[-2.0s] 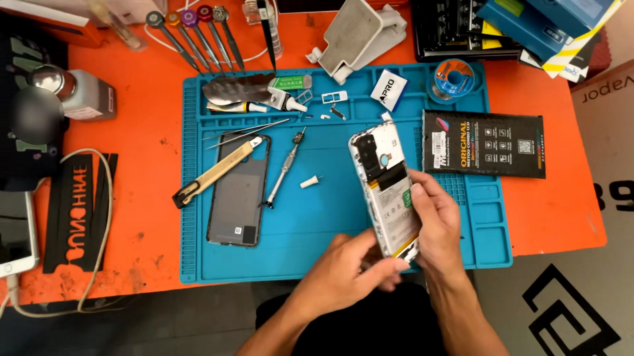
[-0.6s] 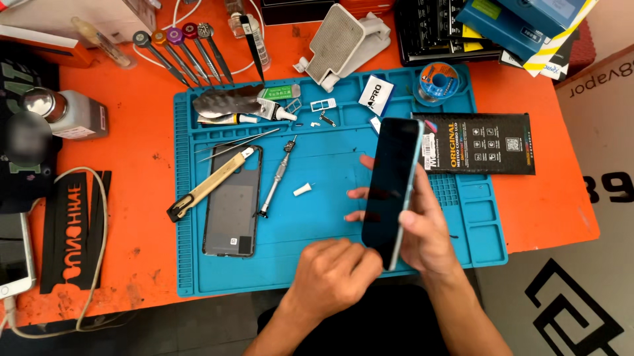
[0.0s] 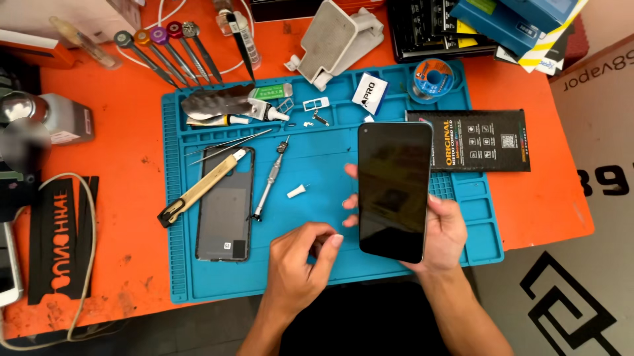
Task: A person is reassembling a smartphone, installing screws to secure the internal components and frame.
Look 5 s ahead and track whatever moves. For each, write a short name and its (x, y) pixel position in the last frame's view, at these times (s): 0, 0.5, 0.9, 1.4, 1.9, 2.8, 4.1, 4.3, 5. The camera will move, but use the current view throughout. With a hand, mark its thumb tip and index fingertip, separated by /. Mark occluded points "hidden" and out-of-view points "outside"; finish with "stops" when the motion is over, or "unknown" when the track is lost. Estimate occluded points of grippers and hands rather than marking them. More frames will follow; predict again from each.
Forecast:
smartphone with its back removed: (394, 192) (393, 197) (387, 201) (374, 206) (374, 205) (384, 205) (365, 183) (372, 174) (355, 189)
left hand: (337, 236)/(336, 241) (339, 235)/(335, 241) (340, 235)/(324, 208) (349, 191)/(339, 181) (310, 188)/(315, 189) (311, 212)/(316, 207) (297, 199)/(290, 191) (272, 189)/(275, 195) (325, 222)/(310, 158)
right hand: (428, 194)/(375, 157) (429, 199)/(370, 161) (427, 199)/(359, 176) (419, 202)/(382, 199) (409, 199)/(359, 192) (420, 183)/(372, 175) (365, 218)/(366, 154) (373, 208)/(373, 142) (347, 216)/(333, 172)

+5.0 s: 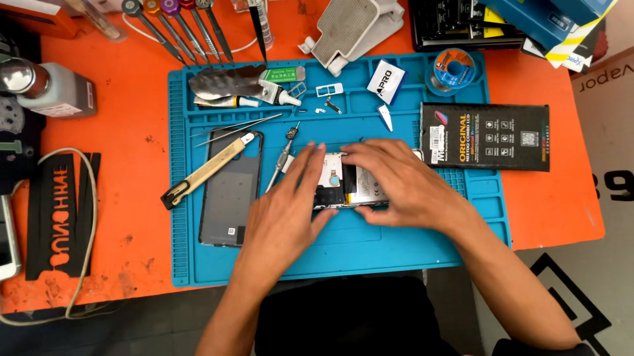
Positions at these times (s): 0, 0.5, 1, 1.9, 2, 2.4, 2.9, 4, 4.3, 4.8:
silver precision screwdriver: (280, 162) (282, 159) (307, 143) (302, 91) (301, 89) (304, 87) (300, 92) (307, 95) (277, 87) (257, 79)
left hand: (334, 212)/(323, 145) (286, 176)/(271, 164) (285, 163)/(287, 150) (313, 117)/(301, 101) (312, 116)/(302, 99) (311, 115)/(301, 97) (309, 115)/(298, 98) (315, 121)/(308, 111) (290, 111)/(271, 94) (264, 97)/(241, 88)
right hand: (357, 207)/(346, 161) (357, 208)/(342, 154) (380, 183)/(366, 152) (342, 128)/(338, 118) (341, 130)/(338, 122) (345, 124)/(337, 120) (348, 121)/(334, 118) (349, 117)/(339, 121) (349, 112)/(337, 112) (343, 127)/(331, 92)

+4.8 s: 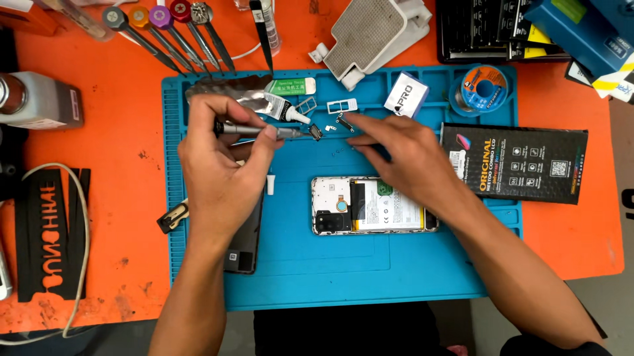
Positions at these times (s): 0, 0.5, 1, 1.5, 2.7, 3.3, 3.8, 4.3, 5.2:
silver precision screwdriver: (266, 132) (278, 136) (292, 141) (316, 146) (322, 153) (308, 149) (299, 145) (302, 146) (321, 154)
left hand: (270, 128)/(245, 120) (284, 133)/(263, 125) (297, 136)/(277, 127) (324, 147)/(302, 137) (329, 154)/(313, 149) (316, 150)/(297, 144) (305, 143)/(285, 139) (307, 144)/(287, 140) (329, 156)/(308, 153)
right hand: (356, 149)/(345, 114) (389, 147)/(370, 117) (397, 131)/(386, 108) (358, 169)/(364, 140) (367, 150)/(364, 150) (378, 151)/(365, 143) (369, 165)/(357, 144) (391, 165)/(373, 142) (361, 152)/(365, 149)

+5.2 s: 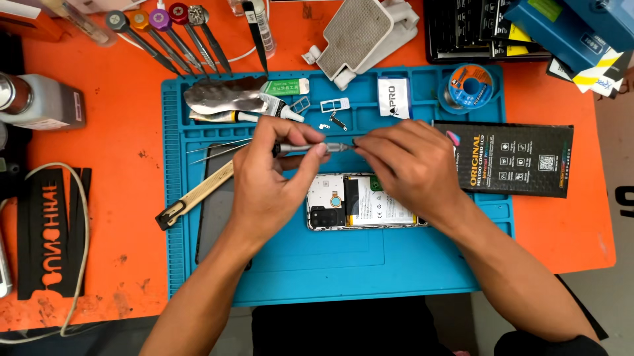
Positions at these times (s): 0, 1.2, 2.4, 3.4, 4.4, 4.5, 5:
silver precision screwdriver: (313, 147) (304, 140) (302, 141) (290, 166) hidden hidden hidden
left hand: (321, 149)/(300, 146) (306, 140)/(270, 126) (307, 140)/(267, 129) (317, 163)/(287, 136) (354, 175)/(345, 172) (342, 188)/(372, 169) (336, 195)/(361, 183)
right hand: (352, 147)/(357, 144) (364, 157)/(380, 146) (364, 148)/(373, 148) (359, 187)/(367, 178) (366, 224)/(370, 178) (366, 224)/(364, 169) (362, 225)/(362, 175)

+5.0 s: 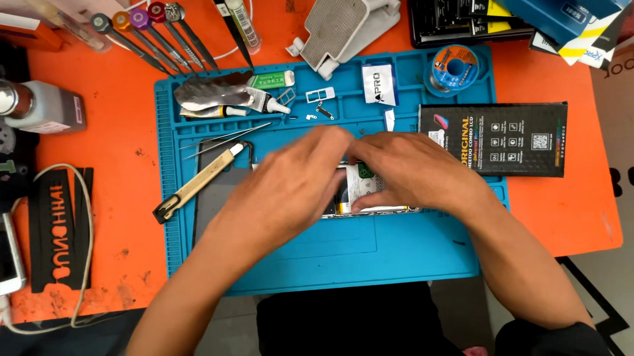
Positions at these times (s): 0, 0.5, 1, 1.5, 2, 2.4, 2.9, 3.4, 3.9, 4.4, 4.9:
silver precision screwdriver: hidden hidden hidden hidden (266, 120) (265, 122) (258, 131) (256, 131) (257, 132) hidden hidden
left hand: (320, 182)/(345, 168) (334, 161)/(309, 159) (323, 162)/(307, 162) (307, 175)/(312, 177) (282, 126)/(252, 98) (279, 132)/(247, 100) (273, 141)/(243, 103) (272, 139)/(241, 104) (271, 139)/(242, 106) (306, 167)/(290, 147) (292, 178)/(311, 141)
right hand: (355, 213)/(353, 164) (356, 214)/(361, 169) (362, 218)/(351, 178) stops

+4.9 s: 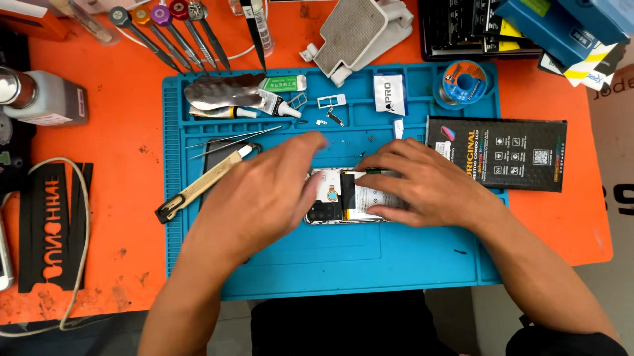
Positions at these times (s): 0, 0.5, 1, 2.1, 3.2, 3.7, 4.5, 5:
silver precision screwdriver: hidden hidden hidden (291, 148) (269, 145) (272, 147) (283, 151) (299, 182)
left hand: (305, 182)/(327, 146) (318, 181)/(311, 166) (319, 173)/(298, 157) (304, 165)/(309, 144) (287, 145)/(263, 116) (289, 148)/(266, 117) (300, 161)/(280, 124) (314, 197)/(311, 166)

